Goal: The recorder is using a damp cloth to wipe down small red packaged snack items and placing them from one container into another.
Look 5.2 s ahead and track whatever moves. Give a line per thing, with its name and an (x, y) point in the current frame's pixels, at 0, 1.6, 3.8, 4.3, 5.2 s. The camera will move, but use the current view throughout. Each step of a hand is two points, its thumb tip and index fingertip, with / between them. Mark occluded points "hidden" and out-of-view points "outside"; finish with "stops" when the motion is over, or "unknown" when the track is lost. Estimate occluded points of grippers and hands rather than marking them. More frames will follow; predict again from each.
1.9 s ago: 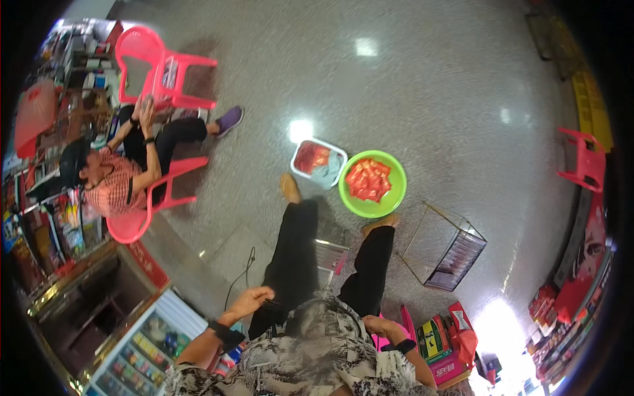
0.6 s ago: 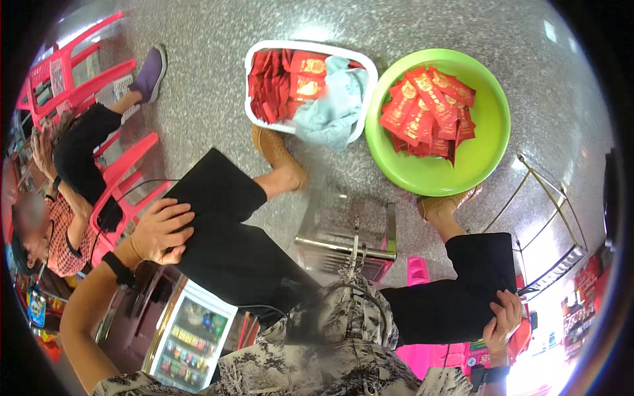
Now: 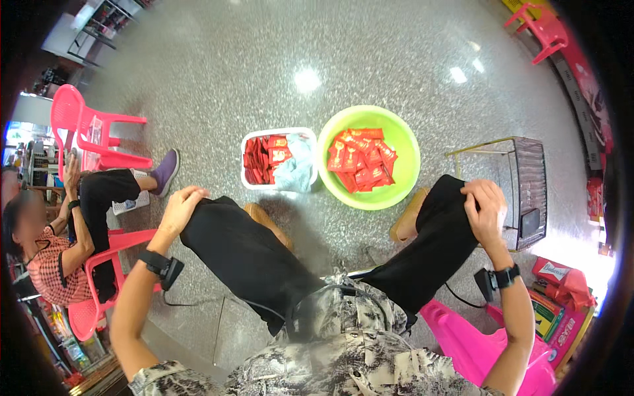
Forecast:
light blue cloth: (295, 166) (295, 166) (304, 158) (328, 184) (338, 199)
left hand: (199, 192)/(203, 195) (211, 199)/(204, 202) (312, 165)/(313, 160) (357, 187)/(356, 175) (261, 164)/(258, 156)

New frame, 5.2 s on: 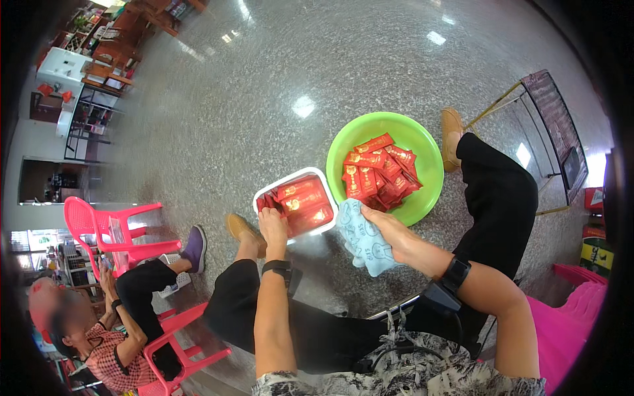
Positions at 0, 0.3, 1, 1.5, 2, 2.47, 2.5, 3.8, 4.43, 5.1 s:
light blue cloth: (365, 238) (357, 239) (346, 214) (374, 228) (359, 204) (353, 251) (353, 243) (390, 290) (384, 278) (368, 248)
red snack packet: (269, 205) (265, 215) (328, 243) (332, 222) (331, 214) (301, 221) (305, 223) (358, 208) (399, 169) (399, 169)
left hand: (283, 219)/(277, 212) (264, 212)/(261, 214) (324, 223)/(330, 205) (307, 222)/(317, 200) (316, 207)/(335, 206) (280, 200)/(294, 190) (283, 201)/(301, 192) (343, 184)/(356, 184) (304, 211)/(301, 193) (299, 204)/(298, 199)
right hand: (364, 206)/(350, 215) (355, 207)/(345, 211) (339, 224)/(336, 202) (367, 195)/(358, 186) (364, 220)/(359, 205) (355, 258)/(342, 243) (356, 251)/(345, 233) (364, 281)/(371, 272) (369, 275)/(375, 266) (360, 246)/(361, 230)

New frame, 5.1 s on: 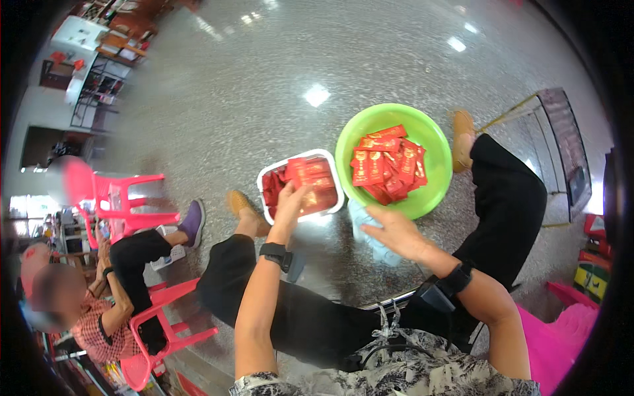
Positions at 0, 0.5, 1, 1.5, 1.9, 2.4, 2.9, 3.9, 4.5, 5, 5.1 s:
light blue cloth: (372, 234) (349, 210) (386, 204) (381, 199) (361, 218) (360, 232) (371, 202) (365, 222) (396, 248) stops
red snack packet: (296, 174) (326, 185) (370, 222) (346, 200) (314, 181) (334, 188) (348, 211) (365, 169) (426, 180) stops
left hand: (307, 182)/(306, 178) (323, 185)/(349, 176) (377, 202)/(387, 206) (339, 180)/(358, 174) (303, 168)/(328, 155) (328, 173)/(329, 160) (331, 180)/(365, 169) (353, 166)/(368, 162) (332, 178)/(327, 169) (308, 202)/(302, 180) (310, 205)/(303, 184)
right hand: (365, 231)/(368, 216) (363, 230)/(349, 209) (381, 188)/(378, 172) (380, 197)/(377, 178) (358, 232)/(354, 216) (356, 219)/(351, 197) (360, 199)/(361, 181) (354, 228)/(354, 207) (384, 261)/(381, 250) (384, 263)/(379, 256) (383, 262)/(378, 255)

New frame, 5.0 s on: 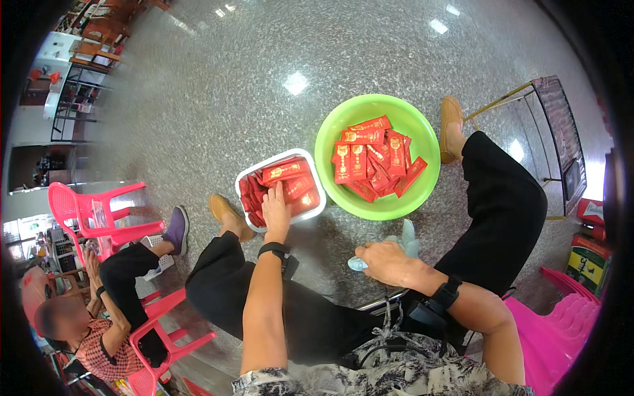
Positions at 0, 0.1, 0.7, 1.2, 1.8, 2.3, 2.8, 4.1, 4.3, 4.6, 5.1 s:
light blue cloth: (381, 253) (381, 252) (338, 218) (366, 247) (360, 249) (353, 192) (372, 217) (383, 263) (378, 263) (376, 264) (370, 262)
red snack packet: (287, 190) (290, 190) (307, 207) (329, 230) (318, 214) (346, 235) (348, 246) (354, 168) (380, 153) stops
left hand: (288, 205)/(279, 183) (290, 207)/(281, 186) (328, 249)/(329, 237) (326, 232)/(328, 225) (306, 200)/(320, 187) (327, 203)/(354, 209) (345, 211)/(366, 227) (350, 162)/(348, 152) (305, 162)/(301, 155) (279, 184)/(273, 170) (294, 195)/(281, 181)
right hand: (370, 265)/(364, 258) (368, 264)/(363, 257) (338, 249)/(324, 218) (349, 244)/(345, 221) (345, 237)/(339, 222) (357, 211)/(353, 188) (361, 200)/(357, 191) (367, 262)/(371, 248) (364, 265)/(367, 252) (363, 267)/(363, 254) (353, 263)/(354, 249)

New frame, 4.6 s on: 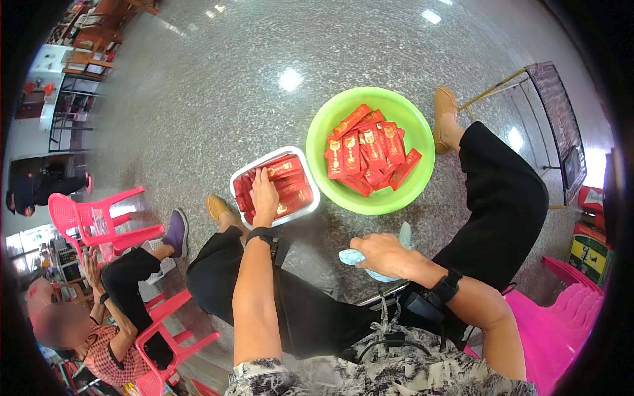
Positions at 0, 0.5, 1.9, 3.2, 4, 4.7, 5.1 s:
light blue cloth: (371, 260) (365, 258) (325, 169) (372, 156) (333, 165) (359, 148) (364, 158)
red snack packet: (280, 169) (281, 175) (302, 214) (164, 227) (304, 210) (317, 206) (269, 191)
left hand: (274, 182)/(267, 169) (288, 193)/(275, 179) (306, 189)/(314, 172) (255, 172)/(250, 159) (327, 161)/(333, 142) (348, 175)/(353, 151) (307, 158)/(313, 129)
right hand: (359, 263)/(359, 250) (349, 259)/(349, 245) (311, 159)/(301, 135) (356, 118)/(347, 118) (329, 159)/(310, 130) (344, 121)/(338, 110) (353, 108)/(331, 119)

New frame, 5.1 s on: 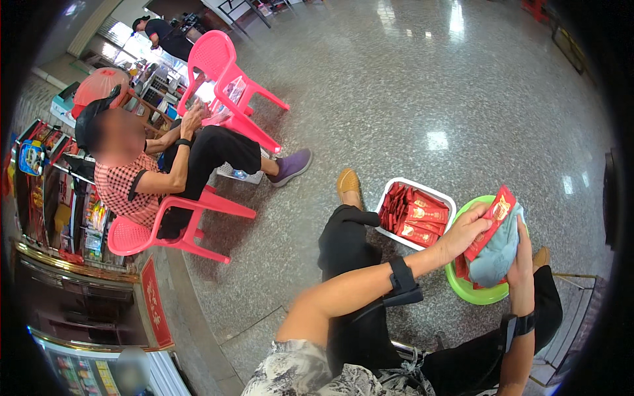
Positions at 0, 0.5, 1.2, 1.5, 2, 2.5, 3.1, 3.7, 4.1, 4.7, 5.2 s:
light blue cloth: (498, 249) (484, 262) (483, 273) (463, 288) (445, 319) (444, 319) (478, 254) (487, 225) (510, 238) (475, 231) (490, 251)
red snack packet: (490, 223) (495, 214) (491, 231) (481, 217) (517, 247) (517, 247) (517, 247) hidden hidden hidden hidden
red snack packet: hidden hidden hidden hidden (424, 208) (422, 209) (451, 225) (473, 265) (479, 232) (487, 201) (480, 229)
left hand: (491, 221)/(499, 208) (492, 215)/(496, 196) (499, 226)/(499, 207) (477, 212)/(474, 207) (464, 237)/(463, 229) (408, 225)/(416, 205) (446, 233)/(449, 216) (465, 274)/(474, 252) (476, 231)/(482, 213) (471, 189)/(486, 199) (474, 214)/(481, 210)
right hand: (518, 216)/(501, 210) (498, 234)/(487, 222) (487, 243)/(481, 235) (457, 269)/(451, 268) (430, 325)/(431, 312) (431, 323)/(430, 312) (469, 251)/(482, 235) (483, 234)/(489, 216) (508, 231)/(519, 216) (467, 250)/(475, 231) (490, 250)/(496, 238)

